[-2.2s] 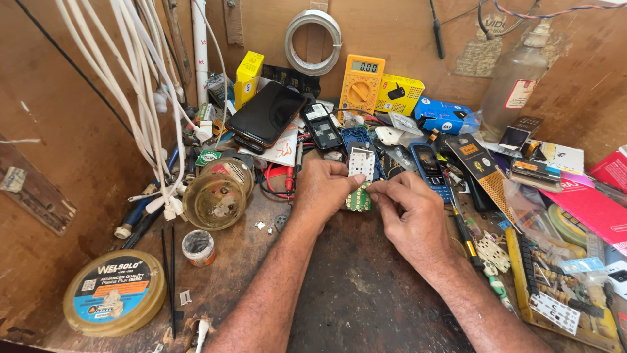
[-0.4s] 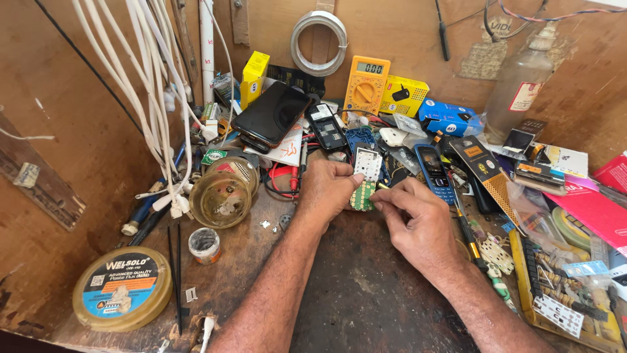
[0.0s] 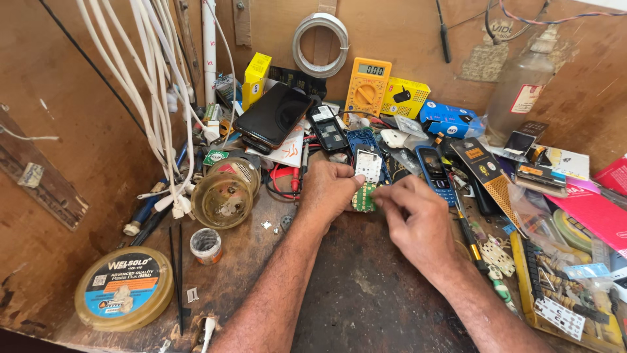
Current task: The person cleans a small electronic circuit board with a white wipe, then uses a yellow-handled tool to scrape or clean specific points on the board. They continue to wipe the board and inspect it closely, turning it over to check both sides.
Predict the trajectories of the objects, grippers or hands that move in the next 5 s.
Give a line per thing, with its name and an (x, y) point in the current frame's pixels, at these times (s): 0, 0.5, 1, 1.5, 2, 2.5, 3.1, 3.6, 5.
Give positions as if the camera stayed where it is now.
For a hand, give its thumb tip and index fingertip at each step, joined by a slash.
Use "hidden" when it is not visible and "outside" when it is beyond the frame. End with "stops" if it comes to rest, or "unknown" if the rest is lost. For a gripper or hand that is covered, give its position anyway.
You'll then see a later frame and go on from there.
left hand: (364, 177)/(363, 179) (366, 178)/(364, 188) (364, 179)/(364, 183) (364, 179)/(364, 185) (364, 179)/(365, 185) (364, 178)/(362, 186) (359, 174)/(363, 183) (357, 174)/(363, 182) (354, 188)/(366, 180)
right hand: (380, 202)/(374, 195) (378, 200)/(372, 191) (374, 202)/(367, 195) (375, 202)/(367, 195) (376, 201)/(369, 193) (373, 200)/(370, 190) (370, 200)/(371, 195) (369, 201)/(369, 194) (368, 206)/(368, 197)

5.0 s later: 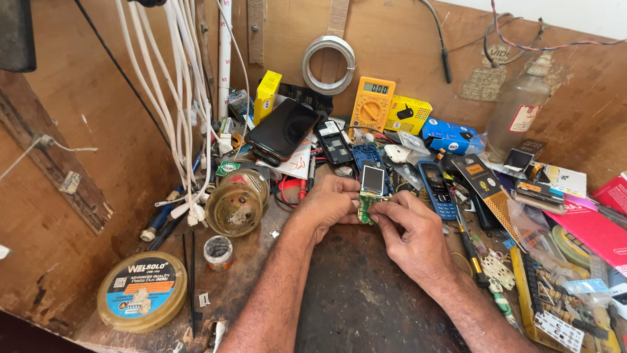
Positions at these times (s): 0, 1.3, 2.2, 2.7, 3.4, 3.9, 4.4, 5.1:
right hand: (373, 219)/(374, 210) (377, 219)/(374, 213) (378, 222)/(374, 215) (379, 228)/(376, 220) (391, 223)/(390, 215) (392, 220)/(390, 212) stops

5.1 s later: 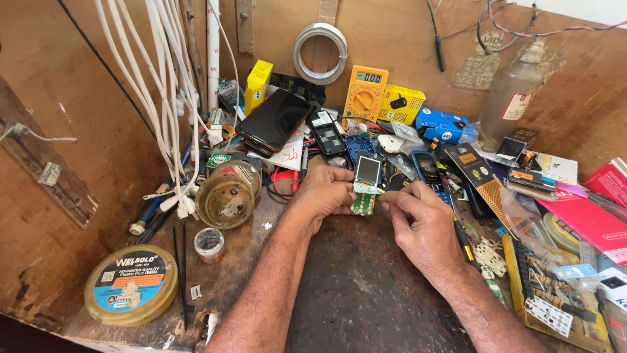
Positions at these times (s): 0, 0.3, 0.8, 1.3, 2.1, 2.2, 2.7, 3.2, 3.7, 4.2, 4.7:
left hand: (354, 196)/(360, 179) (353, 198)/(362, 181) (353, 198)/(361, 181) (355, 199)/(363, 181) (361, 192)/(366, 175) (361, 193)/(366, 177) (362, 194)/(367, 177) (362, 194)/(367, 177) (361, 195)/(367, 177) (360, 196)/(368, 176) (362, 183)/(370, 180)
right hand: (387, 207)/(384, 198) (389, 207)/(382, 199) (391, 205)/(383, 196) (390, 204)/(385, 196) (391, 202)/(394, 179) (387, 201)/(388, 180) (381, 199)/(382, 187) (376, 203)/(377, 191) stops

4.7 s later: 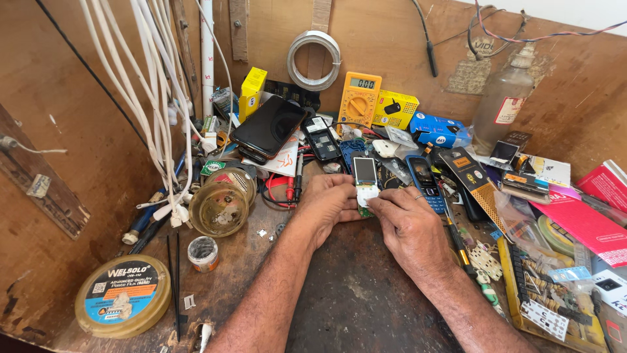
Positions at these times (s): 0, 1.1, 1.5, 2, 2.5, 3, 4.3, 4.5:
green phone circuit board with screen and white keypad sheet: (366, 185) (366, 184) (365, 184) (364, 180) (373, 176) stops
left hand: (358, 188)/(366, 186) (359, 195)/(359, 181) (360, 195)/(363, 183) (359, 193)/(357, 177) (369, 191)/(364, 172) (374, 191)/(376, 182) (376, 186)/(375, 183) (368, 182)/(369, 179)
right hand: (378, 214)/(371, 202) (376, 214)/(369, 202) (376, 216)/(368, 202) (378, 219)/(367, 202) (392, 195)/(388, 196) (394, 195)/(389, 197) (389, 200)/(386, 198) (390, 201)/(386, 199)

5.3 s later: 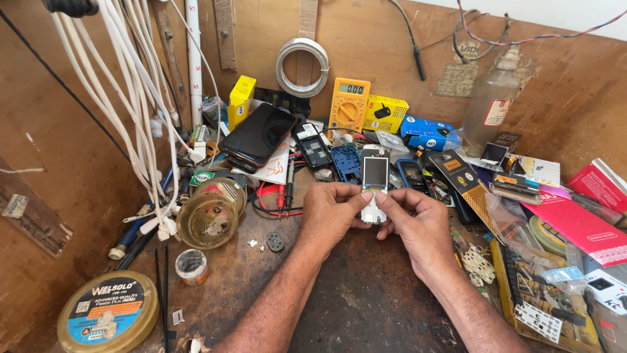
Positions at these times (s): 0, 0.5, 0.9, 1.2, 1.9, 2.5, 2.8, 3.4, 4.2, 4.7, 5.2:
green phone circuit board with screen and white keypad sheet: (374, 187) (376, 189) (371, 186) (368, 182) (359, 177) (333, 159) (356, 166) (362, 187) (364, 184) (366, 186) (370, 192)
left hand: (369, 192)/(367, 194) (367, 193)/(370, 192) (362, 190)/(362, 189) (363, 203)/(362, 185) (373, 193)/(350, 172) (347, 169)/(337, 159) (366, 182)/(345, 161) (358, 176)/(366, 174) (354, 177)/(367, 175) (355, 180)/(370, 183) (361, 185)/(373, 183)
right hand: (382, 198)/(377, 203) (388, 196)/(380, 200) (386, 200)/(376, 200) (381, 206)/(373, 198) (369, 211)/(368, 197) (435, 181)/(426, 179) (407, 187)/(405, 183) (381, 208)/(386, 185) (394, 179)/(393, 168) (398, 180)/(395, 170) (391, 184)/(392, 174)

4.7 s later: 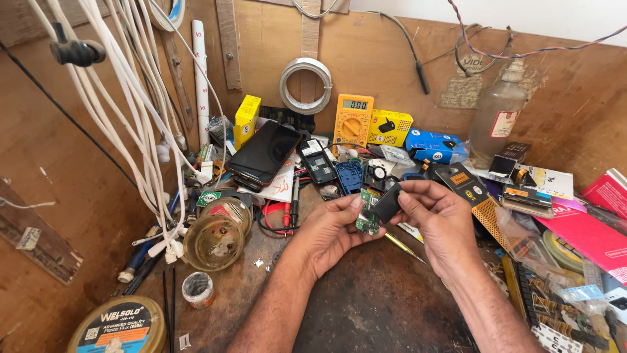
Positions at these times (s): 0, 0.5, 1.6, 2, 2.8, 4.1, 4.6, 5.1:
green phone circuit board with screen and white keypad sheet: (370, 204) (374, 210) (368, 207) (367, 207) (367, 211) (367, 206) (372, 202) (383, 196)
black phone battery: (388, 203) (383, 210) (370, 206) (369, 207) (368, 210) (372, 205) (376, 202) hidden
left hand: (359, 199)/(374, 201) (365, 204)/(377, 201) (355, 198)/(369, 200) (355, 200)/(369, 201) (356, 203)/(370, 202) (355, 191)/(371, 205) (358, 188)/(371, 202) (342, 177)/(349, 187)
right hand: (402, 197)/(399, 187) (395, 202)/(395, 191) (378, 221)/(373, 192) (376, 223)/(370, 192) (375, 227)/(371, 194) (377, 224)/(374, 200) (391, 211)/(380, 198) (413, 194)/(396, 193)

